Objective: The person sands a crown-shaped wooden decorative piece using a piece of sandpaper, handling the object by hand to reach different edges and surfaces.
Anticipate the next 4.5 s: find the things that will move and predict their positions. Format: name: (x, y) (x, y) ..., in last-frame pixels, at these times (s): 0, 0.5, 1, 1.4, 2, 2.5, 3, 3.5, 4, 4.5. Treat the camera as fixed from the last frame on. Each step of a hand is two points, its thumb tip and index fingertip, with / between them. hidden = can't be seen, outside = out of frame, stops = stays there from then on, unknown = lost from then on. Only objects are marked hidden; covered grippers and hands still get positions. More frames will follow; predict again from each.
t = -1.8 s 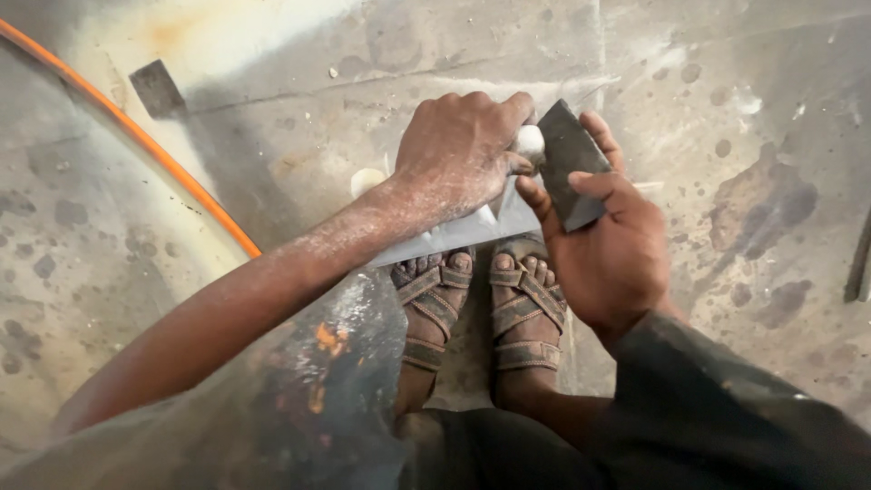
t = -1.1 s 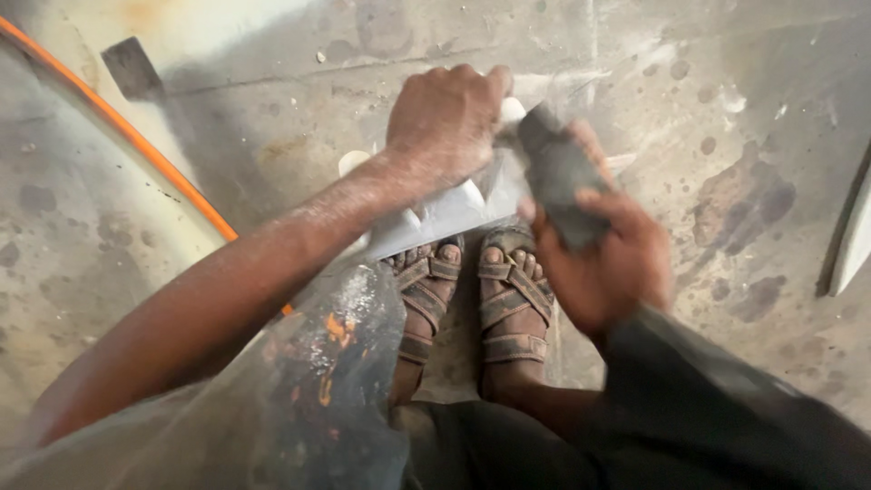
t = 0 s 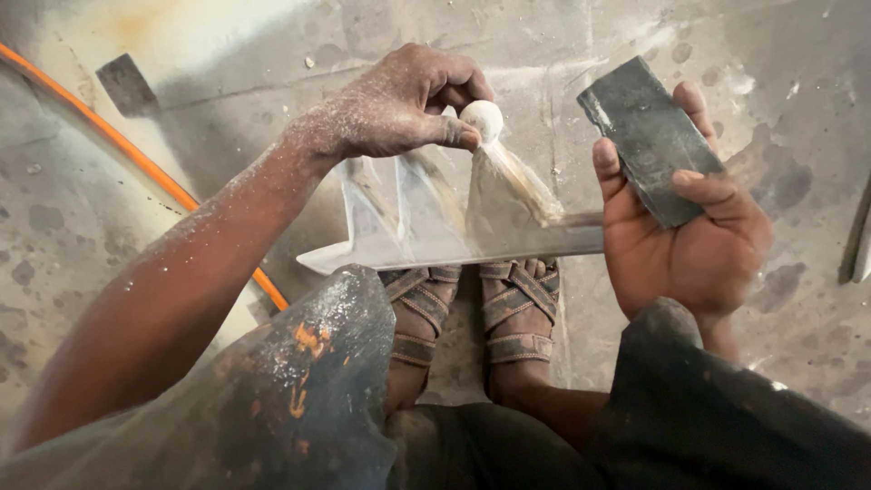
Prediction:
white crown-shaped wooden piece: (442, 211) (439, 208) (438, 198) (442, 201) (455, 213) (462, 217) (460, 217) (456, 214) (443, 209) (444, 188)
dark sandpaper piece: (651, 140) (586, 154) (582, 150) (546, 136) (552, 124) (555, 131) (553, 136) (551, 139) (605, 153) (652, 150)
left hand: (479, 148)/(487, 111) (481, 147)/(483, 106) (477, 138)/(476, 98) (490, 130)/(471, 99) (509, 147)/(493, 101) (509, 144)/(486, 104) (498, 133)/(491, 102) (494, 131)/(486, 100) (501, 127)/(488, 100) (470, 131)/(474, 78)
right hand: (690, 180)/(680, 89) (606, 192)/(610, 126) (572, 174)/(584, 158) (530, 186)/(557, 137) (587, 120)/(578, 64) (557, 142)/(569, 105) (565, 164)/(576, 117) (560, 167)/(567, 125) (620, 183)/(629, 140) (680, 178)/(689, 132)

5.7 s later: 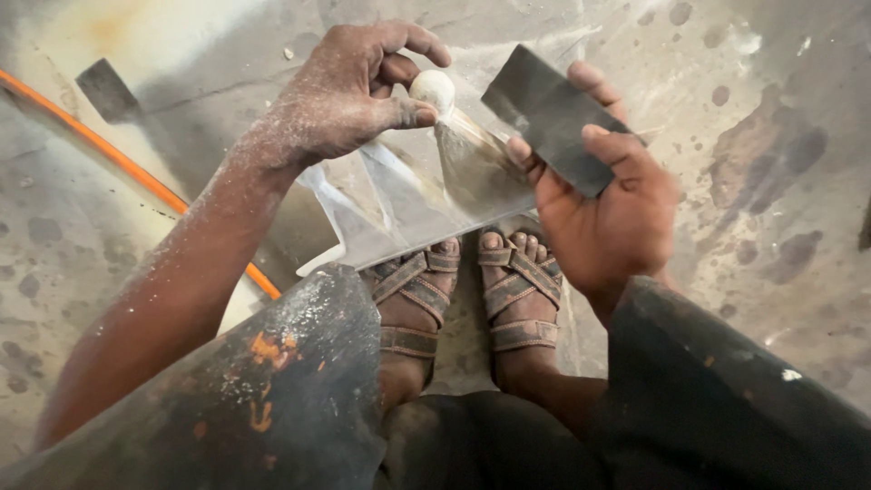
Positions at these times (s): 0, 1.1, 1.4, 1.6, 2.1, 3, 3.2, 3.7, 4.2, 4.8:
white crown-shaped wooden piece: (419, 188) (432, 203) (426, 200) (439, 206) (434, 200) (427, 130) (403, 135) (374, 140) (383, 142) (387, 142)
dark sandpaper piece: (558, 120) (515, 104) (562, 136) (519, 116) (504, 151) (512, 90) (507, 90) (518, 92) (502, 96) (492, 90)
left hand: (435, 127)/(441, 68) (478, 122)/(458, 87) (474, 116)/(451, 79) (475, 130)/(473, 74) (441, 173)/(449, 114) (437, 105)/(440, 54) (435, 95)/(451, 71) (424, 89)/(454, 97) (448, 98)/(453, 97) (441, 101)/(462, 88)
right hand: (594, 135)/(576, 64) (526, 112)/(528, 59) (584, 166)/(575, 95) (538, 178)/(556, 68) (500, 217)/(493, 126) (508, 161)/(506, 72) (500, 154)/(494, 99) (513, 159)/(523, 80) (489, 166)/(509, 66) (480, 151)/(498, 58)

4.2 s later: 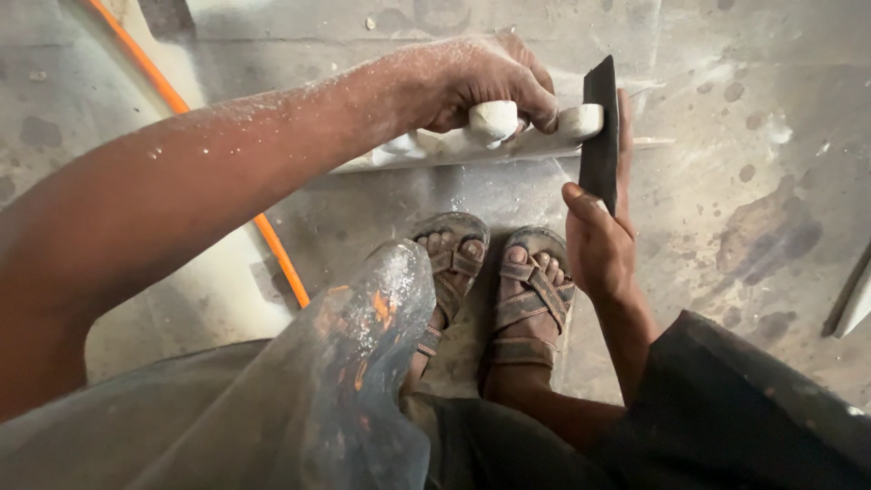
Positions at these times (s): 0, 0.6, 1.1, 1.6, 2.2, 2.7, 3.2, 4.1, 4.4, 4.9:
white crown-shaped wooden piece: (465, 144) (465, 144) (462, 146) (468, 146) (498, 126) outside outside (486, 67) (477, 59) (475, 68)
dark sandpaper piece: (599, 136) (595, 129) (592, 128) (595, 131) (601, 109) (714, 136) (700, 151) (600, 51) (590, 86) (588, 128)
left hand: (546, 123)/(547, 123) (535, 123)/(552, 117) (539, 119)/(550, 116) (543, 112)/(553, 109) (540, 83)/(531, 38) (538, 81)/(533, 98) (529, 41)/(530, 52) (551, 41)/(520, 50) (537, 28)/(516, 40) (533, 36)/(507, 59)
right hand: (570, 196)/(609, 111) (568, 180)/(606, 102) (559, 183)/(603, 106) (549, 184)/(610, 99) (578, 161)/(611, 88) (679, 171)/(754, 122) (667, 186)/(737, 126) (569, 114)/outside (591, 123)/(615, 13) (640, 182)/(647, 69)

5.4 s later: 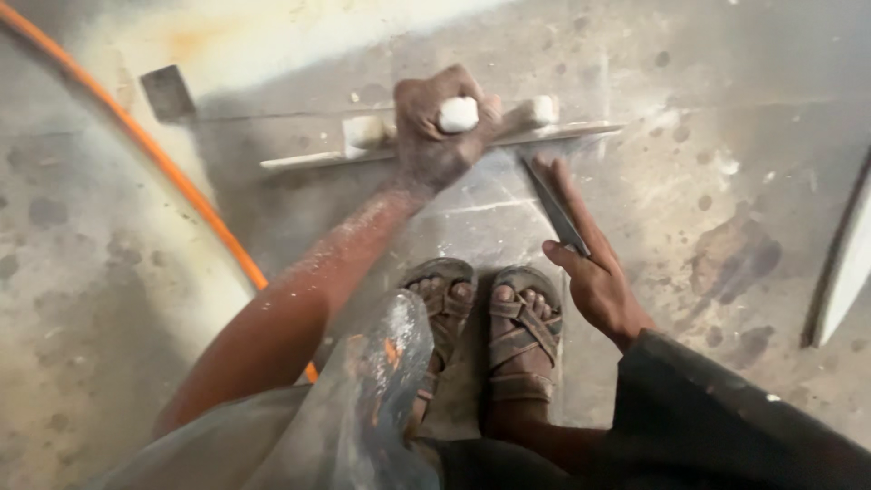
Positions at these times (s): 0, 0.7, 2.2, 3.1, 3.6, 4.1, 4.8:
white crown-shaped wooden piece: (449, 132) (451, 123) (461, 117) (447, 121) (448, 122) (451, 114) (456, 113)
dark sandpaper piece: (555, 207) (599, 150) hidden (525, 134) (544, 136) (538, 201) (620, 94)
left hand: (501, 101)/(482, 119) (494, 94)/(472, 113) (482, 87)/(470, 104) (492, 93)/(478, 105) (503, 88)/(483, 100) (511, 83)/(492, 96) (511, 84)/(487, 97)
right hand: (559, 239)/(574, 138) (563, 204)/(614, 116) (533, 273)/(541, 190) (541, 181)/(513, 102) (560, 152)/(549, 76) (569, 202)/(546, 131) (629, 152)/(616, 53)

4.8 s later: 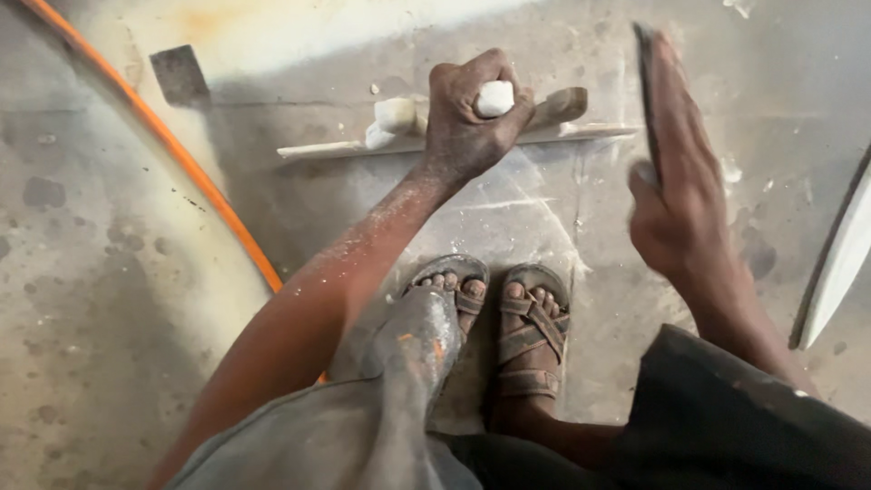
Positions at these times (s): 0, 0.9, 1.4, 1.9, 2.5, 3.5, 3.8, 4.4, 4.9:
white crown-shaped wooden piece: (476, 118) (474, 114) (468, 115) (434, 119) (466, 117) (464, 106) (461, 121) (465, 128) (472, 145)
dark sandpaper piece: (646, 106) (681, 69) (559, 46) (545, 116) (571, 216) (606, 160) (574, 166) (617, 182) outside
left hand: (532, 92)/(508, 103) (524, 91)/(504, 100) (532, 88)/(504, 104) (518, 40)/(515, 71) (509, 29)/(501, 78) (523, 41)/(520, 74) (534, 71)/(526, 106) (535, 58)/(522, 95) (545, 73)/outside
right hand: (650, 163)/(646, 67) (663, 139)/(657, 29) (556, 130)/(540, 44) (569, 167)/(540, 90) (587, 228)/(551, 169) (625, 180)/(586, 117) (605, 178)/(575, 106) (648, 241)/(610, 167) (635, 15)/outside

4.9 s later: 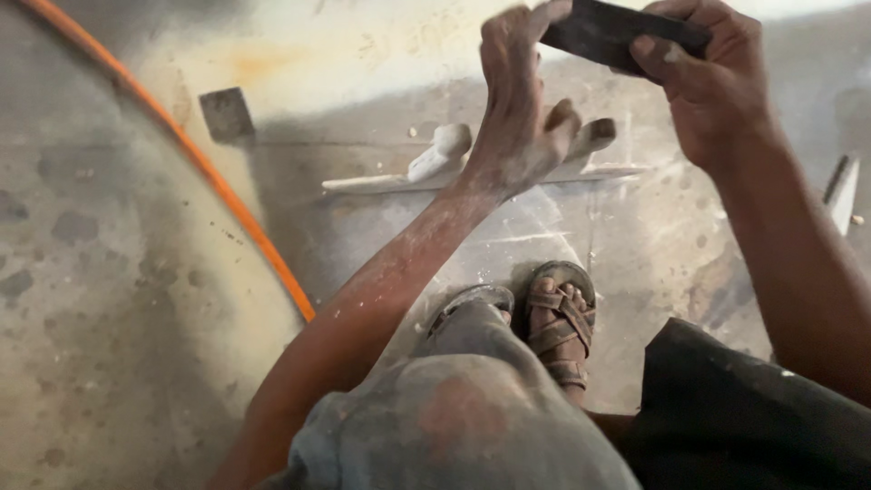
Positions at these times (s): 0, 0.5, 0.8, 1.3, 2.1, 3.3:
white crown-shaped wooden piece: (497, 161) (500, 157) (430, 162) (435, 154) (425, 189) (444, 176)
dark sandpaper piece: (622, 35) (570, 25) (567, 9) (503, 153) (508, 167) (509, 155)
left hand: (557, 98)/(555, 12) (551, 42)/(540, 13) (550, 40)/(543, 18) (499, 186)/(493, 154) (507, 228)/(511, 141) (535, 166)/(515, 119)
right hand: (640, 51)/(649, 38) (545, 150)/(536, 121) (519, 172)/(520, 173) (523, 176)/(507, 165) (507, 216)/(499, 204) (529, 182)/(508, 174)

